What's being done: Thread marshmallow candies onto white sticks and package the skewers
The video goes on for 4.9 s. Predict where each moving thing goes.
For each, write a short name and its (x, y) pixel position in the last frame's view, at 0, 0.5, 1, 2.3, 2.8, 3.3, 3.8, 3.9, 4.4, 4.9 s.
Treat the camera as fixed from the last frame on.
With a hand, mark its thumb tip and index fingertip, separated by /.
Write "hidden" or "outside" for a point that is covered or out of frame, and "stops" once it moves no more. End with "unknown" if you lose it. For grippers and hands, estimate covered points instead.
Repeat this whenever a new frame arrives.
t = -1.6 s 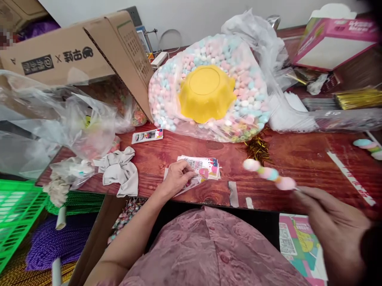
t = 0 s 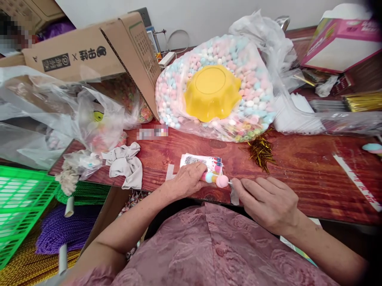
pink, yellow and blue marshmallow skewer: (209, 177) (221, 180) (216, 178) (215, 175) (209, 180) (208, 180) (213, 174) (215, 172) (211, 175) (197, 185)
printed clear candy wrapper: (193, 180) (197, 179) (197, 182) (190, 178) (189, 180) (189, 181) (191, 178) (192, 174) (184, 162) (176, 164)
left hand: (211, 183)/(204, 177) (211, 183)/(206, 179) (213, 194)/(218, 173) (197, 179)/(202, 172) (197, 182)/(198, 178) (199, 182)/(202, 176) (201, 184)/(215, 160) (198, 179)/(207, 150) (179, 161)/(195, 158) (188, 160)/(193, 156)
right hand: (243, 187)/(234, 185) (257, 188)/(246, 187) (240, 181)/(241, 188) (244, 184)/(238, 183) (242, 189)/(233, 187) (230, 185)/(231, 195) (234, 184)/(230, 188) (238, 183)/(234, 187) (235, 191)/(231, 191) (226, 194)/(223, 193)

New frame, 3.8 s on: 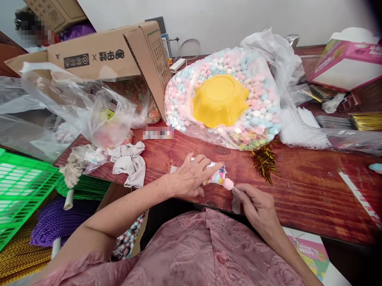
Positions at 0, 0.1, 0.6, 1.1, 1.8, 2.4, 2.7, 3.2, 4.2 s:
pink, yellow and blue marshmallow skewer: (218, 179) (220, 177) (218, 179) (209, 185) (206, 180) (200, 176) (202, 173) (206, 173) (201, 173)
printed clear candy wrapper: (194, 181) (195, 177) (189, 165) (181, 165) (191, 154) (187, 149) (182, 148) (186, 152) (182, 155)
left hand: (203, 188)/(219, 166) (201, 183)/(212, 155) (185, 163)/(199, 162) (194, 163)/(199, 160) (215, 167)/(207, 167) (203, 162)/(198, 165) (199, 153)/(195, 162) (209, 171)/(212, 168) (191, 154)/(188, 158)
right hand: (237, 191)/(232, 194) (240, 191)/(236, 194) (237, 198)/(233, 198) (228, 201)/(225, 199) (215, 154)/(211, 151) (223, 141)/(228, 124) (223, 202)/(221, 186) (222, 194)/(214, 196) (218, 192)/(214, 205)

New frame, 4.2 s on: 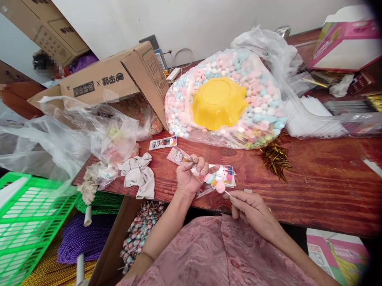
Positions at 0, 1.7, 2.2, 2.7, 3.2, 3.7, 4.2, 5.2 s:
pink, yellow and blue marshmallow skewer: (209, 179) (190, 174) (194, 173) (197, 171) (183, 161) (195, 173) (204, 168) (200, 186)
printed clear candy wrapper: (187, 163) (173, 163) (175, 162) (176, 160) (178, 159) (188, 170) (201, 167) (199, 188)
left hand: (196, 161)/(194, 165) (179, 158)/(190, 168) unknown
right hand: (229, 197)/(227, 211) (210, 191)/(211, 202) unknown

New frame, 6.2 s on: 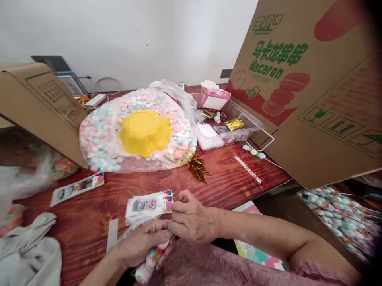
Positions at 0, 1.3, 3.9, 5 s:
pink, yellow and blue marshmallow skewer: (155, 254) (140, 221) (155, 253) (149, 239)
printed clear candy wrapper: (153, 257) (140, 221) (154, 254) (148, 242)
gold twist tie: hidden hidden (164, 241) (154, 237)
left hand: (174, 235)/(168, 249) (150, 211)/(154, 217) (162, 249)/(163, 255) (157, 222)/(155, 234)
right hand: (172, 228)/(174, 227) (204, 155)/(203, 155) (162, 246)/(173, 246) (161, 226)/(167, 219)

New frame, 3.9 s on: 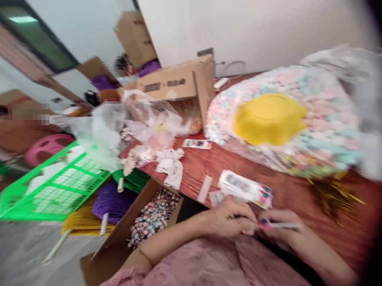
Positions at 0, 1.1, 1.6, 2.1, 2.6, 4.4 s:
pink, yellow and blue marshmallow skewer: (246, 226) (243, 212) (244, 228) (237, 241) hidden hidden
printed clear candy wrapper: (245, 226) (242, 213) (240, 228) (233, 238) hidden hidden
gold twist tie: (257, 227) (249, 215) (261, 221) hidden hidden hidden
left hand: (257, 231)/(254, 237) (259, 207)/(251, 213) (266, 229)/(257, 231) (259, 264)/(252, 256) (263, 226)/(258, 231) (246, 192)/(251, 194)
right hand: (257, 229)/(264, 240) (258, 213)/(266, 213) (267, 228)/(265, 236) (266, 252)/(254, 252) (270, 210)/(270, 219) outside

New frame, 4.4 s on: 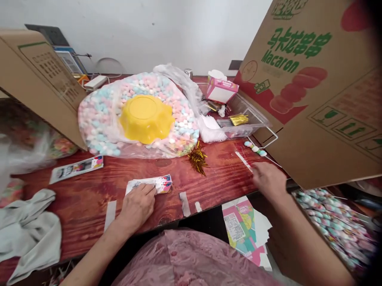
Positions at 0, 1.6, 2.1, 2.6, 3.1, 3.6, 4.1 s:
blue, green and white marshmallow skewer: (255, 149) hidden hidden hidden (178, 185) (177, 188) (172, 191)
printed clear candy wrapper: (150, 185) (147, 190) (147, 191) (147, 189) (145, 189) (148, 190) (146, 194)
left hand: (153, 194)/(158, 191) (150, 196)/(152, 199) (149, 195)/(144, 199) (148, 193)/(149, 196) (149, 194)/(149, 194) (151, 196)/(151, 196) (151, 197)/(152, 197)

